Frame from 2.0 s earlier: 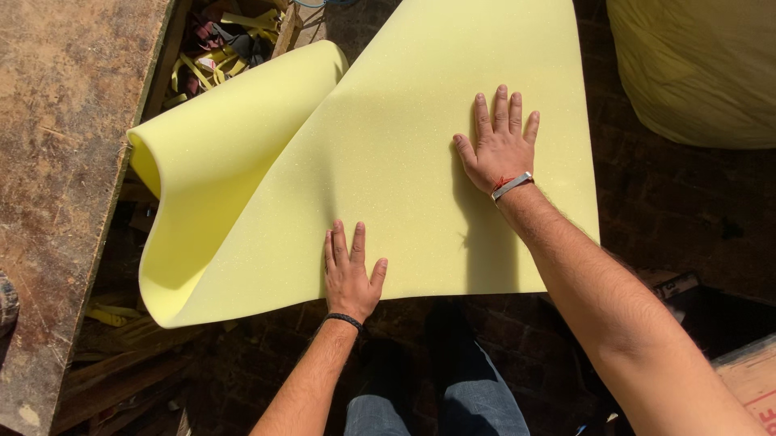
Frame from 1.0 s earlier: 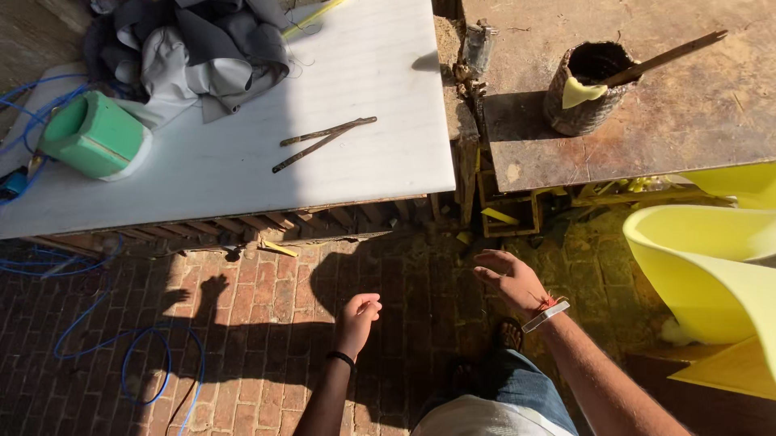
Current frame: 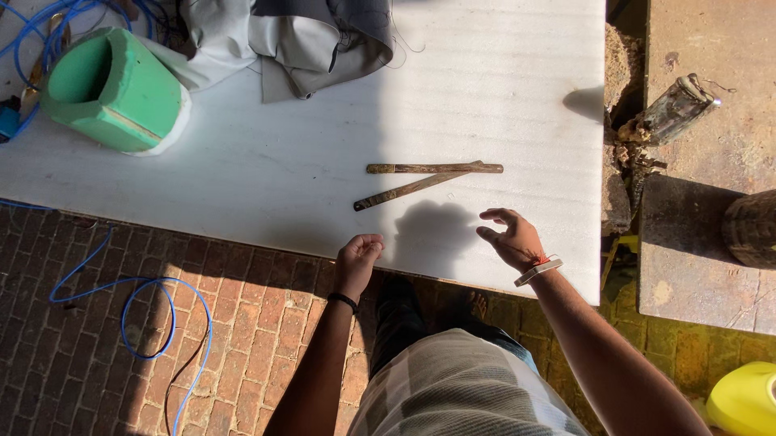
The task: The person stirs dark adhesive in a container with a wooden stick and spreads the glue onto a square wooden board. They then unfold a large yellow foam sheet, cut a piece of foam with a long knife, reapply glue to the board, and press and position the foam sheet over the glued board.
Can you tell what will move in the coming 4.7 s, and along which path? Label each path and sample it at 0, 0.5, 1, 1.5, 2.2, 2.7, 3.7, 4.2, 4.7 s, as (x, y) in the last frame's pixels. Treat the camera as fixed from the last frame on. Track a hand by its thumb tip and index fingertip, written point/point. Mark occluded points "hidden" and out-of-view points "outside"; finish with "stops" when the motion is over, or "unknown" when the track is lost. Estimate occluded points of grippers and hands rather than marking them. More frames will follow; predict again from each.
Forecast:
long dark hacksaw blade knife: (416, 185) (430, 201) (434, 228) (544, 269) (588, 330) (584, 303) outside outside outside
left hand: (379, 243)/(382, 239) (381, 227)/(381, 211) (404, 259)/(407, 262) (523, 337)/(520, 335) (529, 257)/(541, 274) (519, 226)/(526, 241) outside outside outside
right hand: (476, 229)/(481, 216) (488, 199)/(485, 180) (492, 215)/(498, 216) (525, 367)/(527, 350) (665, 418)/(653, 410) (682, 403)/(654, 393) outside outside outside

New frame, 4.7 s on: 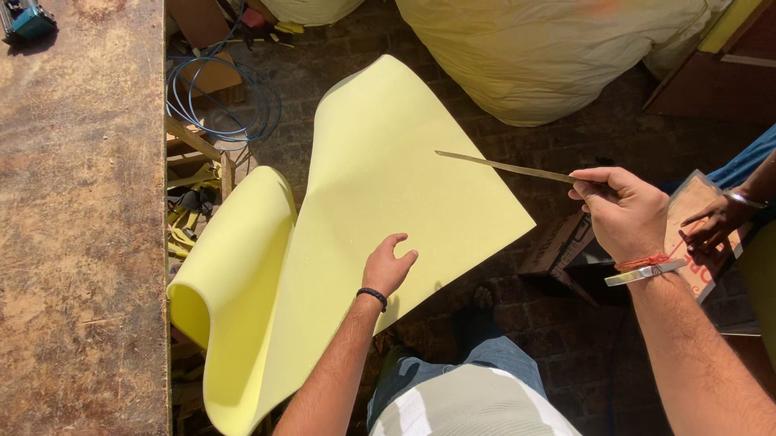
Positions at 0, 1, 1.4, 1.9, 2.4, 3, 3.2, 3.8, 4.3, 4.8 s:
long dark hacksaw blade knife: (512, 168) (453, 75) (448, 75) (431, 94) (409, 103) (387, 110) (365, 133) (330, 146) (300, 156) (328, 113)
left hand: (414, 253)/(402, 237) (445, 189)/(392, 161) unknown
right hand: (579, 181)/(575, 172) (467, 60)/(463, 64) (461, 57)/(458, 61) (436, 83)/(434, 85) (414, 91)/(408, 96) (392, 94)/(387, 97) (364, 123)/(362, 124) (333, 133)/(329, 136) (303, 146)/(299, 145) (354, 82)/(353, 82)

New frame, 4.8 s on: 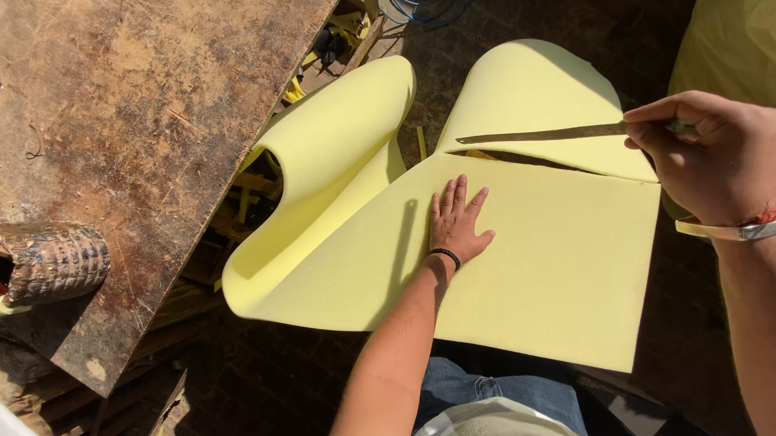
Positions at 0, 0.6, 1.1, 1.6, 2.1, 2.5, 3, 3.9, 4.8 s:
long dark hacksaw blade knife: (560, 133) (516, 279) (485, 331) (415, 334) (419, 368) (410, 374) (404, 363) (437, 367) (423, 347)
left hand: (495, 229)/(484, 187) (504, 287)/(507, 260) (512, 357)/(493, 321) (444, 325)/(435, 313) (395, 325)/(411, 308) (370, 320)/(391, 304) (350, 312)/(364, 299) (367, 314)/(395, 295) (407, 327)/(429, 319)
right hand: (633, 128)/(631, 127) (599, 342)/(599, 324) (574, 393)/(548, 381) (511, 427)/(494, 401) (491, 431)/(478, 408) (490, 433)/(473, 413) outside/(470, 399) (496, 417)/(482, 394) (508, 424)/(494, 407)

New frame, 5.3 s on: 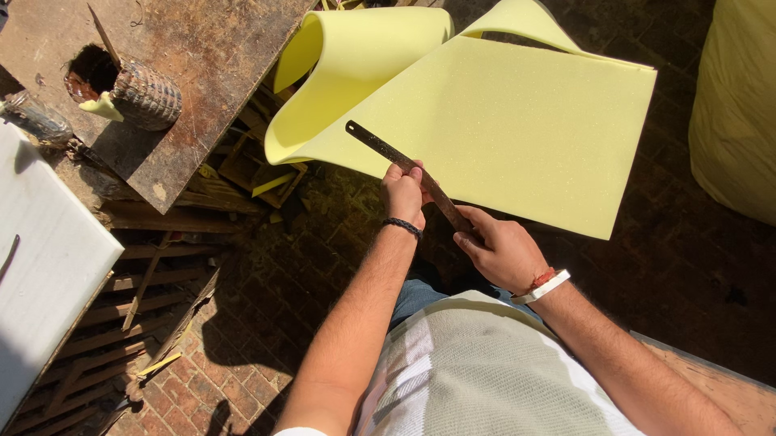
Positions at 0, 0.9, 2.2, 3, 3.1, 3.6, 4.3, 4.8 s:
large yellow foam sheet: (455, 109) (455, 109) (448, 116) (461, 140) (462, 133) (480, 8) (541, 118) (521, 134)
long dark hacksaw blade knife: (412, 172) (456, 143) (517, 104) (521, 124) (532, 133) (685, 97) (731, 124) (532, 97)
left hand: (417, 169)/(424, 165) (417, 171)/(438, 172) (357, 159)/(358, 159) (357, 40)/(350, 43) (369, 26)/(364, 26) (536, 83)/(555, 56) (515, 257)/(516, 247) (382, 198)/(408, 203)
right hand: (459, 236)/(459, 209) (485, 216)/(485, 187) (499, 177)/(499, 179) (489, 184)/(487, 187) (495, 189)/(493, 192) (585, 168)/(585, 165) (651, 186)/(653, 186) (524, 158)/(529, 156)

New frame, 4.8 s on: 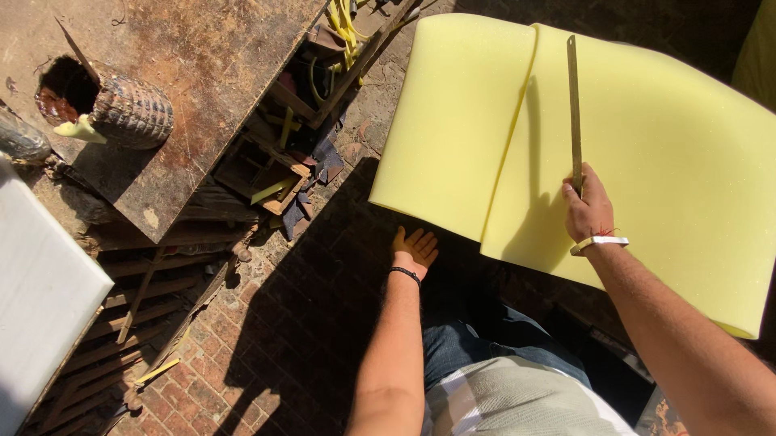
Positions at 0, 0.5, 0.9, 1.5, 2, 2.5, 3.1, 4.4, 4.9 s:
large yellow foam sheet: (558, 157) (555, 164) (592, 159) (711, 29) (758, 123) (712, 161) (716, 178) (692, 84) (692, 84)
long dark hacksaw blade knife: (575, 117) (579, 144) (579, 157) outside outside outside outside (422, 111) (193, 6)
square wooden board box: hidden hidden hidden (631, 73) (608, 129) (598, 164) (613, 148) (584, 195) (584, 195)
left hand: (398, 220)/(425, 223) (429, 189)/(464, 179) (443, 188)/(475, 172) (619, 74)/(603, 89) (606, 199)/(568, 203) (531, 249)/(530, 259) (500, 197)/(493, 201) (314, 229)/(325, 224) (124, 150)/(160, 155)
right hand: (563, 186)/(566, 183) (566, 211)/(585, 184) (591, 223)/(594, 208) (772, 154)/(767, 142) outside (710, 264)/(701, 255) (706, 264)/(685, 254) (448, 173)/(449, 175) (235, 79)/(252, 77)

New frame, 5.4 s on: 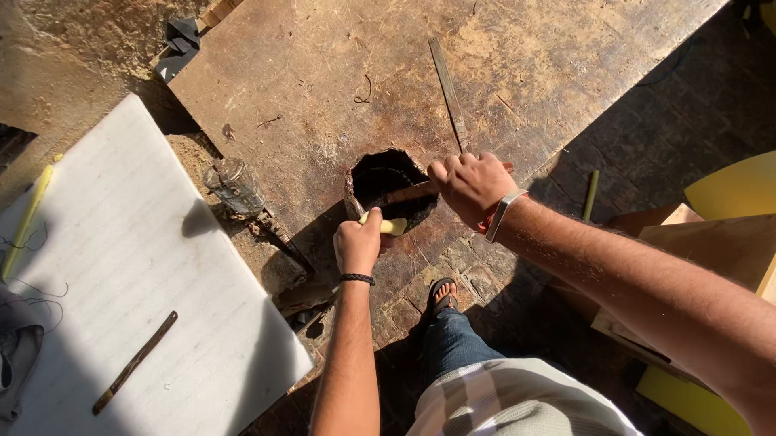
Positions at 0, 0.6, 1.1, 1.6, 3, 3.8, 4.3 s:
crusty glue container: (390, 196) (626, 249) outside outside (710, 299) (688, 336) (678, 369)
wooden glue stick: (418, 191) (767, 286) outside outside outside outside outside
left hand: (376, 207)/(385, 234) (603, 249)/(572, 272) outside outside/(773, 357) (702, 302)/(668, 320) (674, 341)/(649, 357) (664, 367)/(635, 381)
right hand: (440, 185)/(445, 168) outside outside outside outside outside outside

